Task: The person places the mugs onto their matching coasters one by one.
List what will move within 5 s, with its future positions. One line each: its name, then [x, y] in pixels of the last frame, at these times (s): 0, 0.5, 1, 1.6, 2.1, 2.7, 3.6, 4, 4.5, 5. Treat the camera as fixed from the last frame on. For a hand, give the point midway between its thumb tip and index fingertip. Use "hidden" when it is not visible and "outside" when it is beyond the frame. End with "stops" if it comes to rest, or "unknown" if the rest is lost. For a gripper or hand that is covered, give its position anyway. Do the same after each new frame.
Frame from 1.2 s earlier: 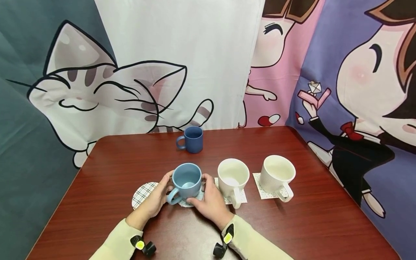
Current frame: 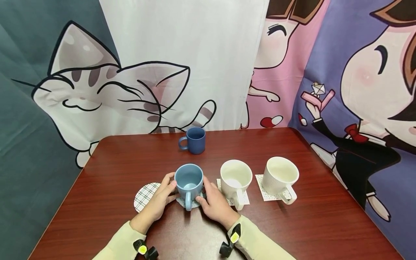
dark blue mug: [196, 140] [196, 140] [196, 140] [196, 140] [196, 140] [196, 140] [196, 142] [186, 142] [166, 149] [154, 157]
left hand: [177, 179] [177, 179] [177, 180] [175, 178] [167, 153] [181, 135] [185, 145] [175, 147] [155, 156] [143, 169]
right hand: [197, 187] [198, 188] [197, 189] [200, 190] [202, 209] [203, 212] [202, 212] [202, 212] [203, 213] [173, 243]

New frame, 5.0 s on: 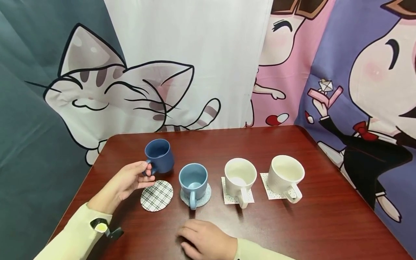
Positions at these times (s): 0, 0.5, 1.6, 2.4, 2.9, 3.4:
dark blue mug: [159, 156] [153, 169] [154, 184] stops
left hand: [148, 167] [139, 184] [141, 200] [133, 181] [136, 180] [137, 183]
right hand: [178, 240] [160, 221] [160, 220] [161, 197] [158, 189] [159, 188]

